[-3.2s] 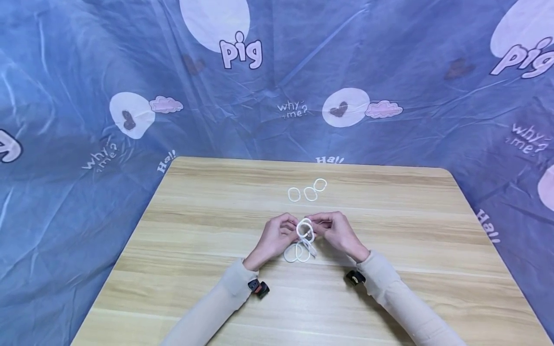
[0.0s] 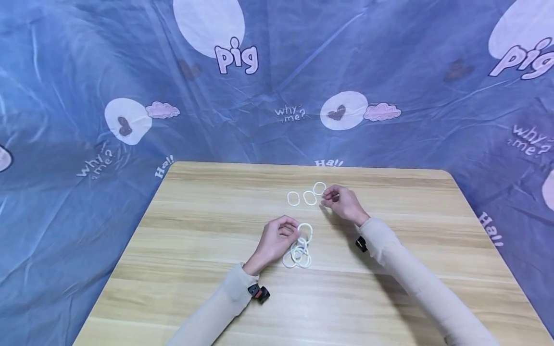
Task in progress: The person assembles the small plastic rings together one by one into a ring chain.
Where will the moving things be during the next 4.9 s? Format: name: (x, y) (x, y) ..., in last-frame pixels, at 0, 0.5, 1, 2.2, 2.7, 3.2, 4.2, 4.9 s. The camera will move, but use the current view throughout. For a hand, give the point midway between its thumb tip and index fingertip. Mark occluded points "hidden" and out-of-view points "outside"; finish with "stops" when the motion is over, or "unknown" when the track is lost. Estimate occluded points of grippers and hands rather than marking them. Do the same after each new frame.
white plastic ring: (319, 188) (319, 188) (320, 188) (322, 202) (320, 208) (317, 213) (307, 227) (305, 232)
right hand: (330, 200) (331, 192) (326, 188) (333, 198) (333, 204) (328, 209) (318, 223) (314, 229)

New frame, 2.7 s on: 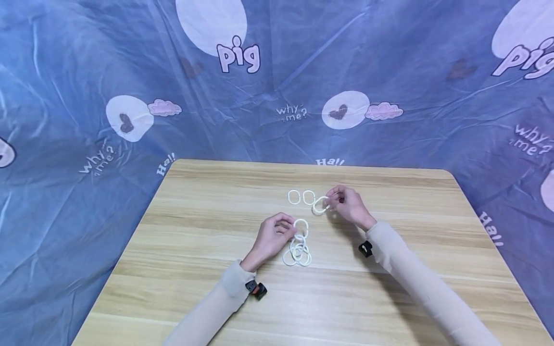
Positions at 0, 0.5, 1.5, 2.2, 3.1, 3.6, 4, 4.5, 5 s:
white plastic ring: (321, 205) (317, 209) (308, 223) (306, 228) (307, 224) (307, 227) (305, 228) stops
right hand: (333, 201) (329, 206) (319, 220) (315, 225) (316, 218) (314, 221) (313, 221) (313, 217) (324, 197)

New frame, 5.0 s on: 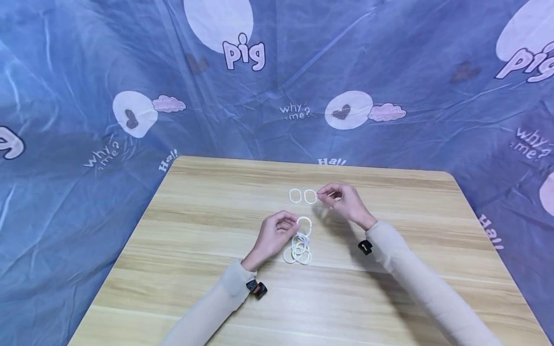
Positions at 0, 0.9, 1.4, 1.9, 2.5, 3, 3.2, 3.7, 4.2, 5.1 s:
white plastic ring: (310, 196) (310, 196) (310, 196) (312, 201) (313, 207) (312, 211) (312, 210) (309, 210) (308, 213) (301, 216)
right hand: (325, 196) (319, 195) (314, 197) (315, 204) (316, 201) (322, 207) (323, 207) (322, 208) (320, 211) (312, 215)

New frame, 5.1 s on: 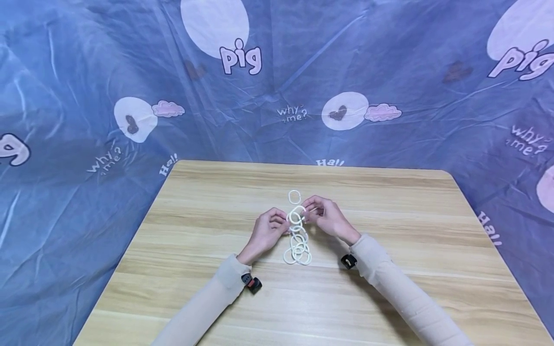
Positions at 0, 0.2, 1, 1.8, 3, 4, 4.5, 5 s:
white plastic ring: (293, 221) (294, 222) (292, 220) (288, 229) (285, 230) (285, 235) stops
white plastic ring: (298, 214) (298, 216) (296, 210) (291, 215) (288, 216) stops
left hand: (295, 224) (295, 225) (292, 222) (288, 217) (288, 215) (286, 219) stops
right hand: (309, 213) (308, 214) (307, 208) (302, 210) (299, 208) (303, 198) (301, 196) (298, 199)

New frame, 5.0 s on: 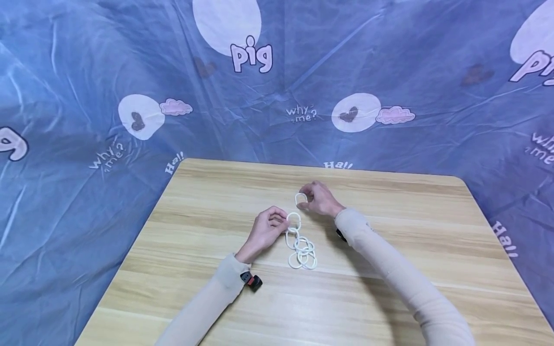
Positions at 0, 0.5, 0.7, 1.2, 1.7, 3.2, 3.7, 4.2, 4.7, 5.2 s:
white plastic ring: (301, 200) (306, 204) (308, 205) (309, 210) (311, 207) (301, 213) (299, 215) (297, 215) (294, 216) (298, 210)
right hand: (305, 201) (310, 207) (309, 204) (319, 206) (324, 203) (312, 211) (309, 213) (308, 213) (306, 213) (309, 204)

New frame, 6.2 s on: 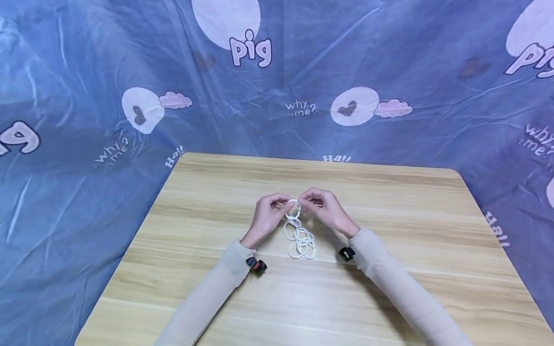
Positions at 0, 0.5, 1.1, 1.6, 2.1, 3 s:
white plastic ring chain: (299, 234) (296, 230) (290, 226) stops
white plastic ring: (293, 221) (286, 216) (276, 208) (273, 208) stops
white plastic ring: (293, 209) (281, 203) (269, 195) stops
left hand: (299, 203) (285, 197) (274, 188) stops
right hand: (305, 203) (319, 223) (313, 241) (305, 243) (312, 243) (308, 237)

